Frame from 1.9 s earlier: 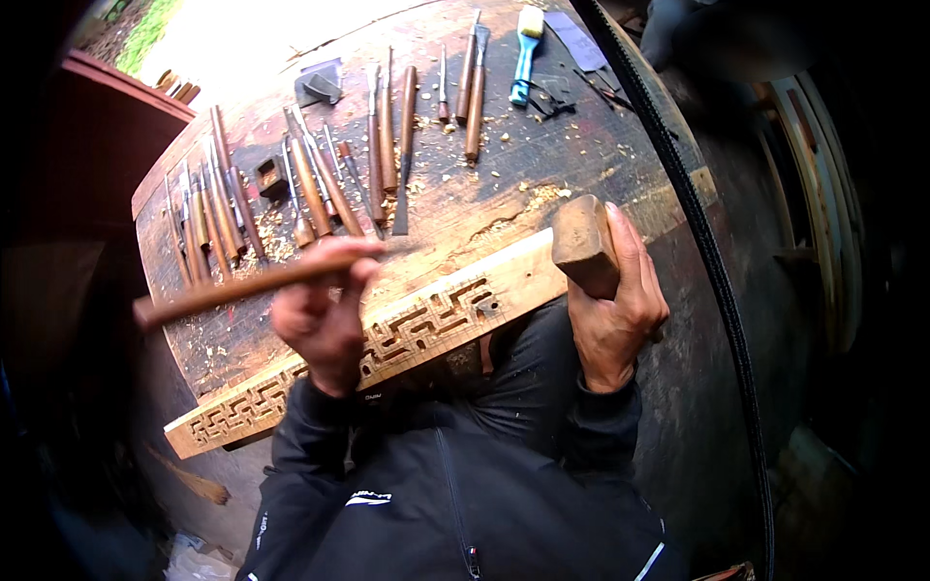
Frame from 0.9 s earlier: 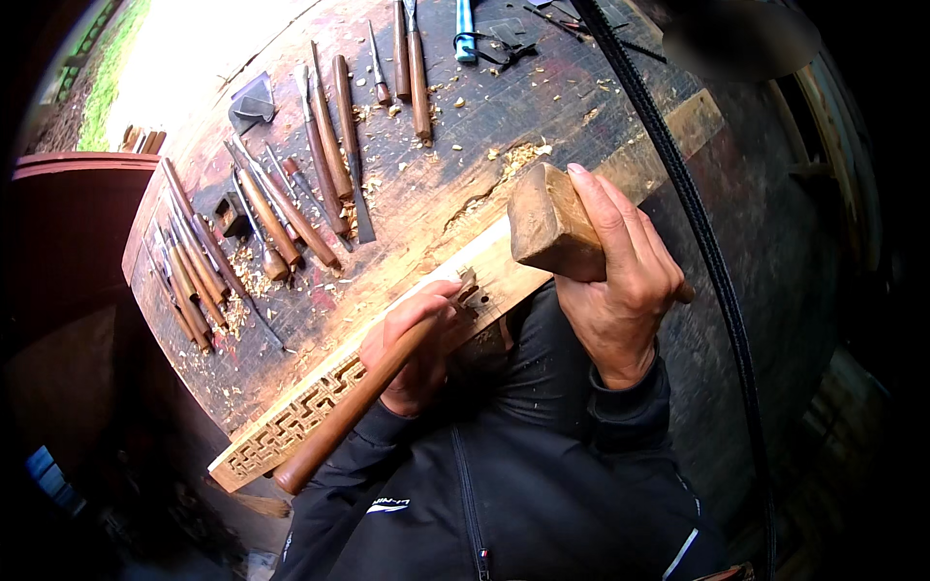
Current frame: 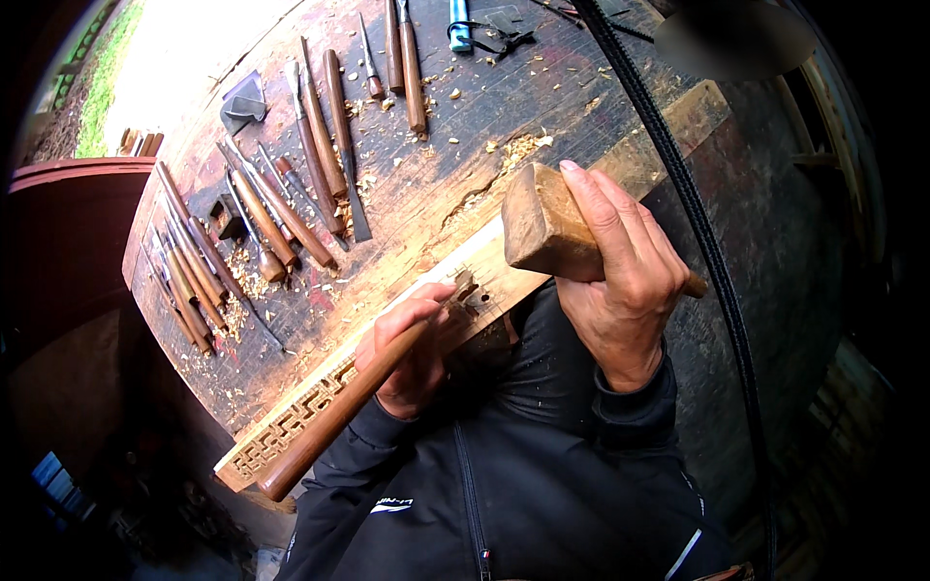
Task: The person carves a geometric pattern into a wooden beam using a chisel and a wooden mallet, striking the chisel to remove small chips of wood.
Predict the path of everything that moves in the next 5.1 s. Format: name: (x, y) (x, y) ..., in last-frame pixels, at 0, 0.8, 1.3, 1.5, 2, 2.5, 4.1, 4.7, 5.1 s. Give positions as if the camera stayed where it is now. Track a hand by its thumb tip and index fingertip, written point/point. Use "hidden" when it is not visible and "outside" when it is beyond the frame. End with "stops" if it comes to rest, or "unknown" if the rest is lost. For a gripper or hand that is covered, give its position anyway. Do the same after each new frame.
wooden mallet: (564, 229) (562, 231) (563, 216) (476, 323) (723, 236) (691, 210) (542, 226) (533, 228) (530, 232)
dark wooden-handled chisel: (360, 389) (370, 398) (391, 317) (404, 287) (438, 217) (309, 299) (222, 244) stops
left hand: (431, 318)/(429, 307) (437, 313)/(430, 303) (447, 287)/(457, 274) (459, 278)/(468, 263) (450, 264)/(454, 246) (408, 272)/(392, 249) (274, 278)/(253, 270) (344, 199)/(331, 205) (393, 196)/(366, 206)
right hand: (566, 228)/(571, 165) (565, 233)/(569, 168) (553, 215)/(581, 111) (471, 263)/(458, 86) unknown

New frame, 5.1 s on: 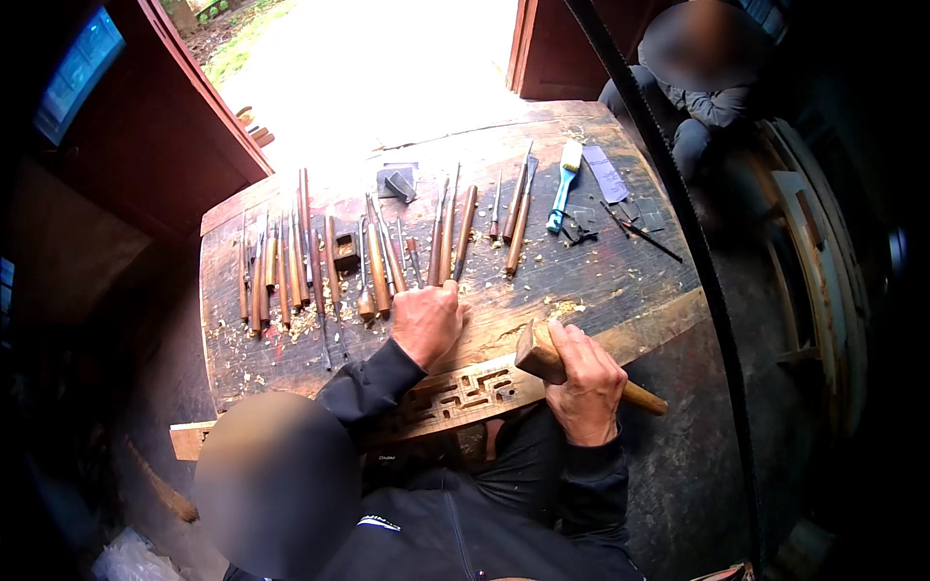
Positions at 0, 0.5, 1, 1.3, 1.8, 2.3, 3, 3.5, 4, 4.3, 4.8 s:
wooden mallet: (554, 359) (554, 360) (552, 357) (554, 359) (558, 358) (560, 357) (559, 357) (557, 358) (558, 361) (560, 352) (570, 346)
slim wooden-handled chisel: (282, 273) (282, 273) (282, 273) (282, 273) (282, 273) (282, 273) (282, 273) (288, 284) (304, 250) (293, 199) (376, 322)
left hand: (466, 306)/(446, 304) (430, 316)/(420, 312) (441, 328)/(437, 321) (413, 335)/(406, 334) (422, 367)/(406, 365) (385, 346)/(372, 346) (288, 304)/(278, 307) (261, 301)/(253, 300) (273, 246)/(272, 245) (322, 219)/(316, 211) (450, 348)/(433, 326)
right hand: (557, 363)/(557, 327) (557, 362)/(560, 325) (563, 357)/(561, 328) (556, 361)/(556, 321) (561, 361)/(559, 321) (561, 360)/(560, 320) (561, 360)/(559, 321) (566, 364)/(558, 321) (568, 365)/(558, 321) (562, 357)/(565, 314) (569, 353)/(587, 309)

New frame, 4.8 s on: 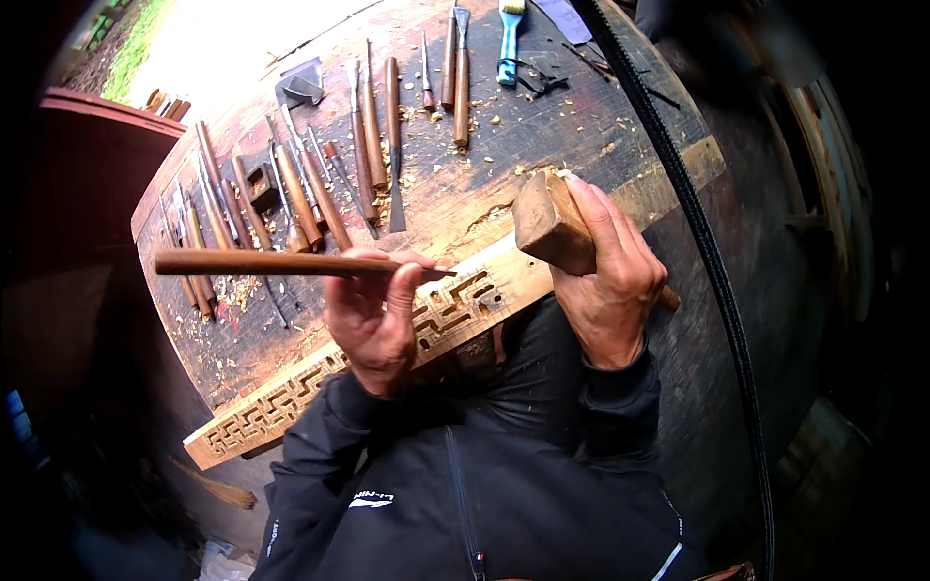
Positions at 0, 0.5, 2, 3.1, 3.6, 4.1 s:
wooden mallet: (562, 229) (556, 235) (548, 240) (545, 242) (546, 241) (638, 185)
slim wooden-handled chisel: (302, 264) (354, 284) (369, 340) (363, 338) (384, 347) (463, 236)
left hand: (404, 266)/(372, 245) (445, 285)/(418, 259) (458, 296)/(441, 282) (462, 294)/(442, 277) (473, 289)/(457, 276) (484, 257)/(473, 247)
right hand: (563, 236)/(576, 178) (556, 240)/(571, 182) (554, 248)/(562, 186) (551, 252)/(553, 191) (553, 252)/(553, 191) (620, 191)/(675, 108)

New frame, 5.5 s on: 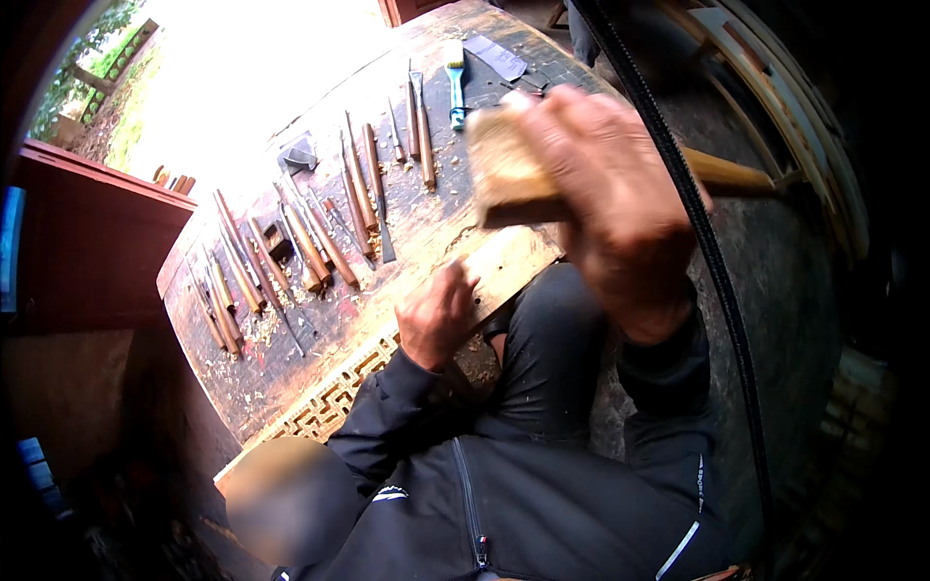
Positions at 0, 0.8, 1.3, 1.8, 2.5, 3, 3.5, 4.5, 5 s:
wooden mallet: (535, 170) (541, 229) (527, 230) (525, 229) (521, 229) (514, 228) (355, 209) (344, 216) (394, 200)
slim wooden-handled chisel: hidden (439, 397) (382, 358) (359, 323) (359, 311) (360, 309) (361, 284) (358, 294) (357, 299)
left hand: (466, 280)/(459, 274) (492, 340)/(462, 313) (458, 314)/(433, 301) (441, 296)/(432, 291) (437, 292)/(426, 284) (438, 289)/(430, 282) (458, 289)/(439, 277) (456, 288)/(449, 274) (437, 288)/(428, 281)
right hand: (555, 168)/(530, 100) (538, 237)/(539, 186) (536, 232)/(530, 187) (533, 226)/(529, 185) (523, 238)/(525, 188) (518, 238)/(514, 188) (399, 159)/(385, 123) (407, 167)/(368, 128) (475, 184)/(445, 142)

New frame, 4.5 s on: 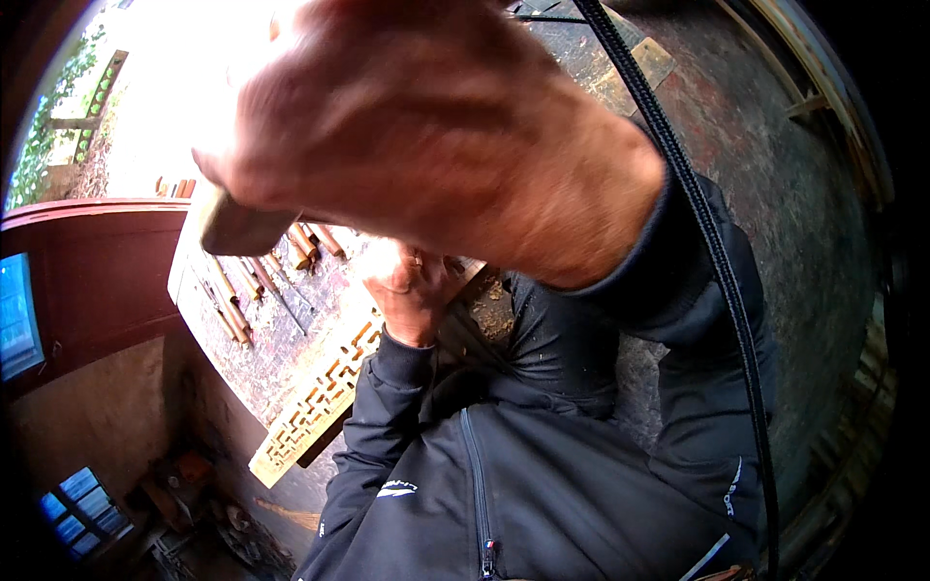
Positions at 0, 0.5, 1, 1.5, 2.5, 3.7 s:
wooden mallet: (250, 203) (306, 169) (277, 201) (260, 185) (427, 110) (456, 143)
slim wooden-handled chisel: (339, 266) (339, 271) (344, 258) (381, 209) (350, 297) (358, 309)
left hand: (445, 241)/(431, 228) (424, 245)/(412, 239) (429, 243)/(420, 231) (442, 227)/(428, 227) (431, 252)/(427, 241) (439, 255)/(430, 243)
right hand: (314, 127)/(249, 103) (406, 125)/(343, 87) (350, 137)/(274, 112) (332, 101)/(235, 83) (456, 108)/(403, 47) (481, 150)/(442, 96)

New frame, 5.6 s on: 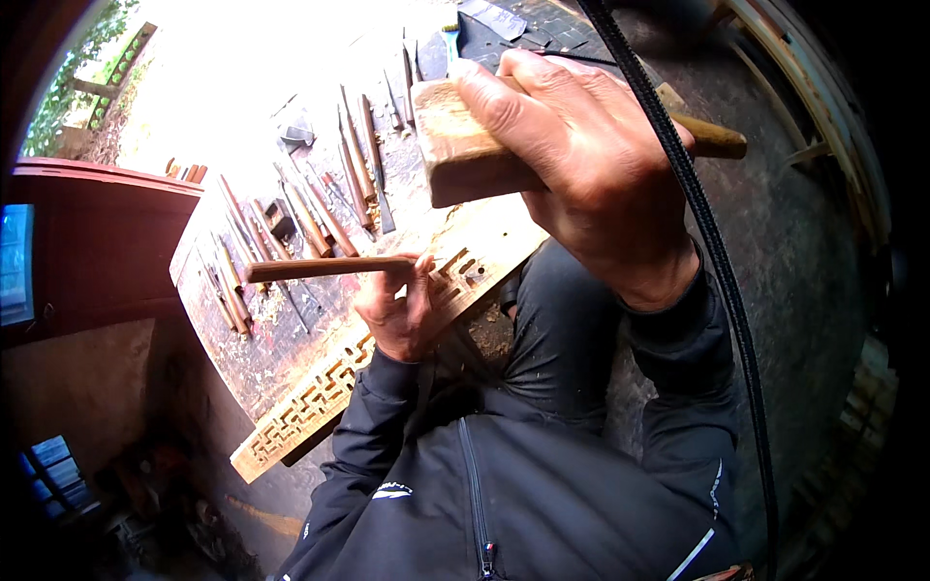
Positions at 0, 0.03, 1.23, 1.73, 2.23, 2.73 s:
wooden mallet: (487, 142) (485, 144) (352, 126) (358, 160) (494, 158) (493, 210)
slim wooden-handled chisel: (341, 266) (339, 267) (405, 213) (403, 229) (351, 250) (357, 252)
left hand: (429, 260)/(425, 257) (427, 261)/(421, 257) (461, 245)/(448, 235) (464, 247)/(453, 240) (422, 275)/(413, 274) (422, 270)/(410, 263)
right hand: (509, 132)/(467, 77) (509, 135)/(468, 80) (402, 132)/(374, 88) (401, 127)/(385, 91) (520, 149)/(477, 108) (498, 219)/(477, 190)

